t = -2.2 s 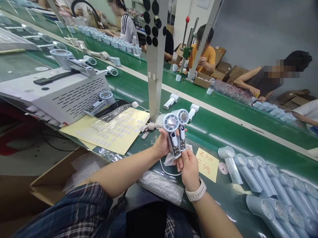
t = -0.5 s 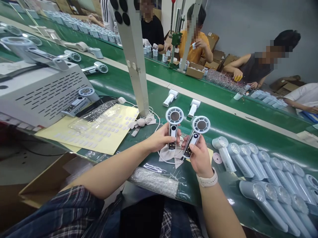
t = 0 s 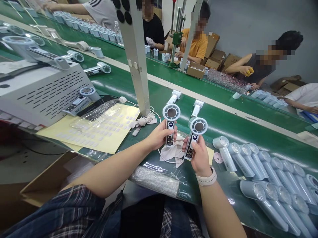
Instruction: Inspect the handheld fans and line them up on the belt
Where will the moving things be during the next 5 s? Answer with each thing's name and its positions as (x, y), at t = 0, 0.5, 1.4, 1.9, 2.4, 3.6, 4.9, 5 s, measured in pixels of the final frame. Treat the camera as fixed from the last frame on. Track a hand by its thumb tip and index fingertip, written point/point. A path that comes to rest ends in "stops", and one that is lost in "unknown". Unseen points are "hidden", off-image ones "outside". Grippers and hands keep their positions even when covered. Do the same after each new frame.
light blue handheld fan: (171, 122) (175, 127) (178, 131) (179, 134) (174, 133) (181, 136) (160, 152) (130, 166)
light blue handheld fan: (196, 135) (196, 134) (195, 138) (196, 138) (198, 141) (198, 140) (200, 176) (196, 174)
left hand: (176, 132)/(176, 124) (180, 136)/(178, 133) (175, 129)/(175, 128) (176, 142)/(182, 131) (175, 134)/(181, 135) (181, 139)/(181, 132) (164, 165)/(167, 134) (155, 151)/(156, 124)
right hand: (191, 140)/(192, 137) (191, 140)/(192, 137) (200, 136)/(188, 134) (201, 137)/(192, 136) (204, 138)/(192, 141) (201, 139)/(198, 133) (189, 162)/(200, 145) unknown

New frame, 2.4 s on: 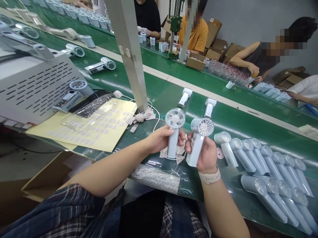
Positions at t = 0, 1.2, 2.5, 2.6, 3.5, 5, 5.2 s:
light blue handheld fan: (174, 130) (182, 132) (160, 151) (126, 169) (178, 145) hidden (312, 189)
light blue handheld fan: (200, 138) (199, 136) (202, 175) (198, 173) (170, 159) hidden outside
left hand: (176, 131)/(181, 131) (182, 136)/(182, 128) (164, 165)/(166, 132) (154, 151)/(155, 120) (184, 141)/(178, 125) (177, 134)/(177, 127) (177, 131)/(176, 125)
right hand: (206, 135)/(193, 137) (203, 136)/(200, 129) (191, 160)/(202, 142) unknown

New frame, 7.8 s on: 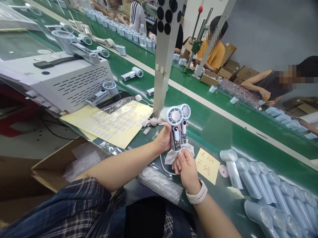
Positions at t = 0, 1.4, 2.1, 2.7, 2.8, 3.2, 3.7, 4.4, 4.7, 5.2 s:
light blue handheld fan: (174, 125) (178, 126) (201, 134) (200, 133) (202, 133) (201, 134) (197, 133) (197, 134) (193, 133) (202, 136)
light blue handheld fan: (184, 121) (185, 121) (219, 141) (216, 143) (217, 143) (219, 144) (213, 145) stops
white charging cable: (165, 171) (172, 172) (176, 166) stops
left hand: (164, 123)/(179, 132) (165, 121)/(180, 123) (189, 137)/(189, 136) (191, 146)/(190, 135) (191, 146)/(191, 134) (190, 146)/(191, 134) (190, 139)/(186, 133) (191, 142)/(188, 135) (191, 139)/(185, 130) (187, 139)/(188, 134)
right hand: (180, 151)/(178, 161) (189, 151)/(183, 157) (203, 148)/(204, 141) (200, 150)/(202, 143) (201, 150)/(202, 143) (202, 150)/(203, 143) (200, 149)/(201, 146) (200, 148)/(203, 143) (206, 147)/(202, 146) (215, 148)/(203, 144)

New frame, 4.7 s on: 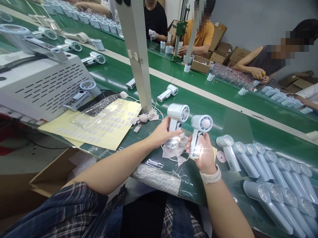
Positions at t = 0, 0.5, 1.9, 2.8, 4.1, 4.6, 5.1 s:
light blue handheld fan: (176, 122) (183, 127) (186, 131) (184, 131) (160, 114) (172, 139) hidden
light blue handheld fan: (199, 132) (200, 136) (204, 137) (200, 137) (243, 156) (181, 149) hidden
left hand: (182, 130)/(176, 121) (175, 130)/(178, 125) (182, 139)/(183, 130) (184, 137)/(182, 129) (159, 113)/(155, 99) unknown
right hand: (199, 135)/(196, 135) (207, 135)/(195, 133) (209, 134)/(205, 128) (203, 135)/(202, 129) (223, 157)/(223, 143) (166, 166)/(185, 127) unknown

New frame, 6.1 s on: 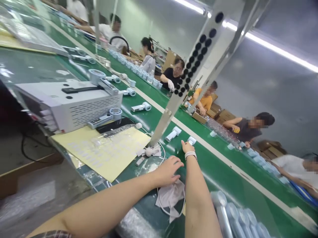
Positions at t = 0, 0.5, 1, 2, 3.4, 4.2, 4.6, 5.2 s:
light blue handheld fan: (173, 134) (173, 137) (178, 167) (178, 160) (181, 167) (192, 166) (192, 168) (193, 168)
light blue handheld fan: (191, 141) (182, 138) (190, 169) (187, 159) (191, 163) (206, 177) (206, 180) (207, 180)
white charging cable: (163, 208) (163, 208) (163, 208) (152, 213) (155, 214) (164, 204) stops
left hand: (177, 176)/(183, 169) (176, 162)/(177, 158) (175, 152)/(181, 165) (166, 151)/(175, 162) (165, 160)/(176, 168) (183, 169)/(186, 162) (186, 179)/(183, 169) (185, 179)/(184, 167)
right hand: (180, 144)/(183, 144) (175, 143)/(177, 144) (177, 188)/(177, 178) (168, 189)/(165, 194) (178, 184)/(171, 194) (195, 185)/(191, 179) (195, 188)/(191, 181) (194, 187)/(191, 180)

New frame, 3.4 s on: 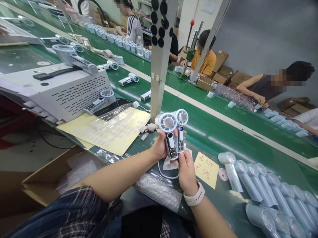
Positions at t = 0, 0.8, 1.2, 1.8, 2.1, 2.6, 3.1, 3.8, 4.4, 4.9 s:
light blue handheld fan: (169, 132) (183, 130) (185, 132) (185, 132) (184, 132) (184, 134) (183, 133) (183, 136) (189, 140) (185, 138)
light blue handheld fan: (181, 127) (208, 141) (208, 144) (209, 144) (205, 146) (206, 147) (208, 148) (207, 149) (205, 147) (207, 150)
white charging cable: (165, 176) (173, 168) stops
left hand: (158, 130)/(176, 137) (182, 137)/(188, 130) (187, 146)/(185, 137) (187, 146)/(186, 136) (186, 141)/(183, 136) (186, 142)/(184, 137) (185, 140)/(182, 134) (181, 136)/(181, 132) (186, 150)/(186, 137) (182, 139)/(185, 138)
right hand: (182, 152)/(177, 160) (199, 150)/(196, 145) (198, 153)/(196, 147) (197, 153)/(196, 147) (196, 151)/(194, 151) (197, 151)/(196, 149) (200, 150)/(197, 149) (209, 148)/(195, 152) (210, 148)/(199, 146) (207, 150)/(198, 151)

